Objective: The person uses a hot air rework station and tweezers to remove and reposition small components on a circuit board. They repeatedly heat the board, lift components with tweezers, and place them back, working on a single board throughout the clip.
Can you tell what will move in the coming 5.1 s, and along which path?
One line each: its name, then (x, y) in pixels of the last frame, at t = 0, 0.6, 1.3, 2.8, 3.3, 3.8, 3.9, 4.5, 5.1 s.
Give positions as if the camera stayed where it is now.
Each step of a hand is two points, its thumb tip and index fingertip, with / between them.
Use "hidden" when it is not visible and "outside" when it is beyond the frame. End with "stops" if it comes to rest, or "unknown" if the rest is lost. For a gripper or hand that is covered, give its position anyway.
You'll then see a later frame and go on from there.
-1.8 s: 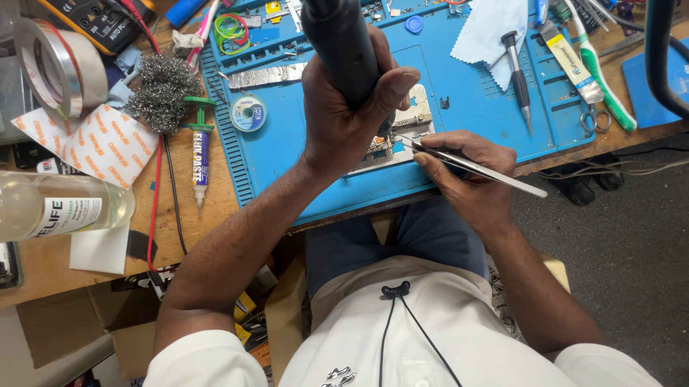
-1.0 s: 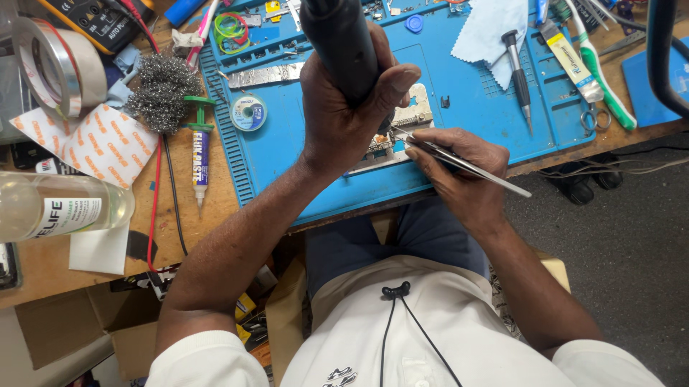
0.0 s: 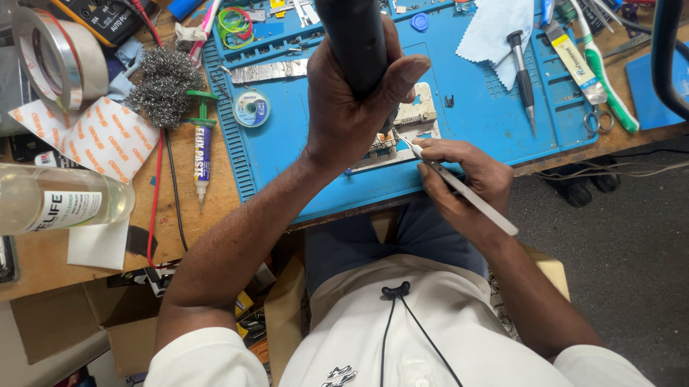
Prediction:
black hot air gun handpiece: (356, 45) (358, 45) (358, 45) (339, 58) (351, 55) (358, 48) (354, 50) (348, 42) (356, 38)
silver metal tweezers: (456, 185) (464, 177) (454, 185) (508, 94) stops
left hand: (417, 77)/(400, 65) (419, 77)/(395, 72) (419, 78)/(398, 67) (397, 76)/(366, 65) (411, 83)/(395, 69) (424, 82)/(408, 68) (423, 80)/(405, 67) (418, 73)/(401, 66) (420, 68)/(400, 61)
right hand: (421, 166)/(424, 151) (421, 160)/(425, 143) (412, 165)/(417, 146) outside unknown

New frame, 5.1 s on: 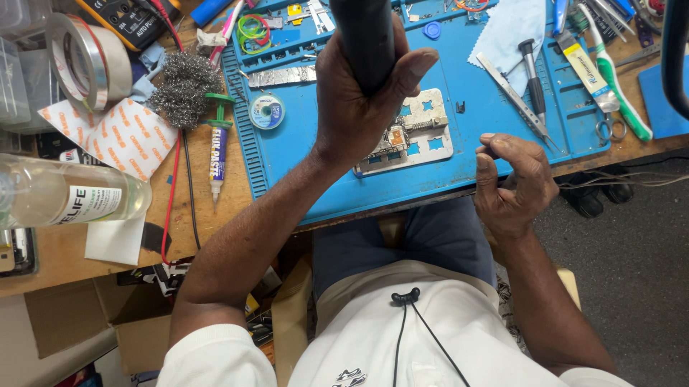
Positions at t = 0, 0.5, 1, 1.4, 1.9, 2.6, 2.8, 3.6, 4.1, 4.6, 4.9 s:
black hot air gun handpiece: (365, 41) (373, 42) (380, 45) (385, 49) (383, 51) (377, 56) (377, 58) (378, 61) (379, 57) (373, 54) (372, 54)
left hand: (426, 69)/(407, 62) (430, 72)/(409, 64) (433, 76)/(415, 65) (437, 82)/(419, 68) (441, 85)/(420, 72) (440, 90)/(424, 82) (442, 91)/(424, 83) (441, 93)/(423, 83) (442, 88)/(424, 81) (440, 86)/(421, 76) (439, 83)/(420, 74)

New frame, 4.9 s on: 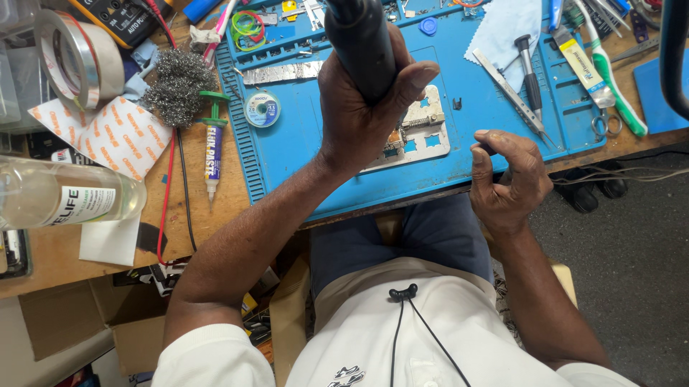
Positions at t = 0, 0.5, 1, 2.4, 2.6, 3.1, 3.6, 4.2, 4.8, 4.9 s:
black hot air gun handpiece: (362, 51) (357, 45) (353, 38) (355, 43) (354, 48) (357, 49) (364, 41) (368, 49) (370, 44) (371, 44)
left hand: (430, 80)/(411, 71) (426, 73)/(405, 68) (417, 66)/(396, 59) (421, 70)/(397, 64) (418, 65)/(392, 66) (422, 64)/(400, 71) (428, 58)/(403, 66) (435, 71)/(408, 78) (433, 67)/(408, 66) (434, 67)/(407, 67)
right hand: (473, 148)/(493, 140) (473, 149)/(493, 142) (498, 117)/(516, 94) outside outside outside (496, 131)/(449, 81) (509, 119)/(462, 72) stops

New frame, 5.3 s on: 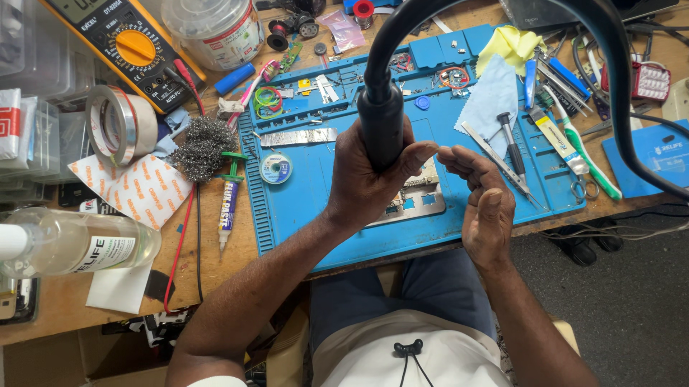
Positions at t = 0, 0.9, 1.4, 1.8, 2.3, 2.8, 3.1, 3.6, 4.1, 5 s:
black hot air gun handpiece: (381, 130) (377, 124) (376, 124) (376, 125) (372, 122) (370, 124) (368, 124) (364, 126) stops
left hand: (431, 152)/(411, 147) (425, 148)/(405, 141) (426, 148)/(406, 140) (425, 150)/(405, 142) (422, 147)/(403, 141) (423, 145)/(401, 141) (421, 144)/(402, 144) (418, 145)/(400, 144) (420, 148)/(400, 146) (421, 150)/(402, 146)

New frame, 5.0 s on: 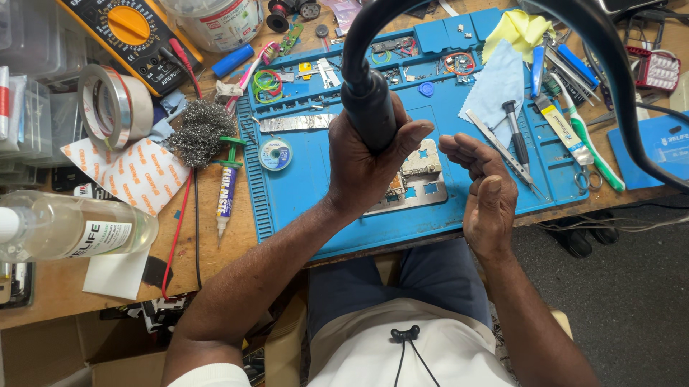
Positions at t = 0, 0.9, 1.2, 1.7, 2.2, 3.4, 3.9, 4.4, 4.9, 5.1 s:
black hot air gun handpiece: (370, 112) (376, 117) (375, 120) (381, 127) (385, 127) (386, 125) (393, 123) (393, 121) (390, 117) (388, 116)
left hand: (428, 134)/(408, 131) (435, 141)/(415, 135) (433, 146)/(413, 137) (434, 152)/(419, 142) (438, 155)/(422, 145) (436, 155)/(417, 141) (442, 158)/(424, 139) (441, 155)/(422, 138) (438, 150)/(420, 136) (436, 147)/(419, 135)

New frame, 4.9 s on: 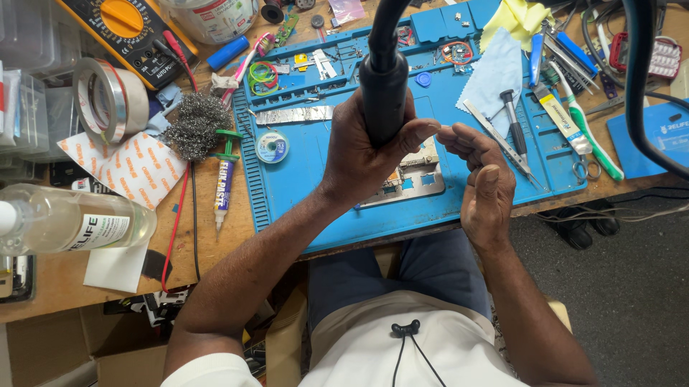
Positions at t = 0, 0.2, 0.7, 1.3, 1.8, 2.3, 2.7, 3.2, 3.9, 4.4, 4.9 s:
black hot air gun handpiece: (383, 99) (381, 98) (379, 97) (377, 96) (375, 96) (372, 95) (368, 96) (366, 98) (365, 101) stops

